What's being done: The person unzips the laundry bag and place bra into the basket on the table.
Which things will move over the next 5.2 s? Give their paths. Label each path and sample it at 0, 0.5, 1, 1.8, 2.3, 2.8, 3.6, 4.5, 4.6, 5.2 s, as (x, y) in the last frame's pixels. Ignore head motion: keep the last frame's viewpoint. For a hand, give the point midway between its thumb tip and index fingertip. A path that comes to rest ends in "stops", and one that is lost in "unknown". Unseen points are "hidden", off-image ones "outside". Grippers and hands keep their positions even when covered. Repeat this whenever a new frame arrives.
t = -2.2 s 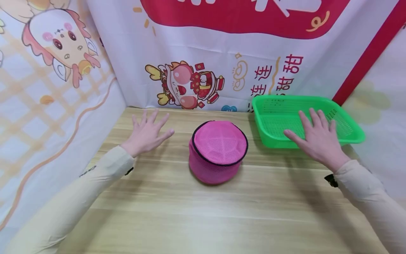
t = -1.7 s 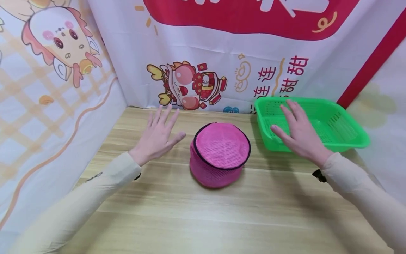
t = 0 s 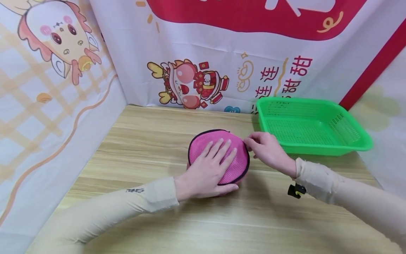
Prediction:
pink mesh laundry bag: (219, 159) (220, 162) (219, 162) (219, 162) (219, 162) (218, 163) (215, 162) (210, 165) stops
right hand: (241, 142) (237, 136) (234, 141) (236, 144) (242, 148) (244, 154) (242, 158) (241, 169) stops

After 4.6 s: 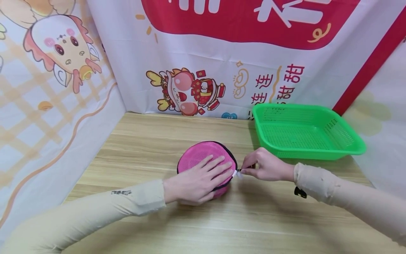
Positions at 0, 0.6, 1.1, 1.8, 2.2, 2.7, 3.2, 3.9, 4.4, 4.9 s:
left hand: (222, 183) (217, 184) (218, 177) (216, 177) (216, 175) (216, 174) (218, 173) (212, 171) stops
right hand: (238, 172) (237, 172) (228, 188) (225, 189) (224, 188) (226, 183) (222, 184) (217, 185) (218, 182) (220, 181)

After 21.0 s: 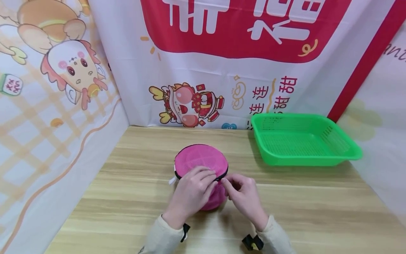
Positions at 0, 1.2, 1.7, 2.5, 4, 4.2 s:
right hand: (218, 181) (222, 178) (228, 176) (222, 180) stops

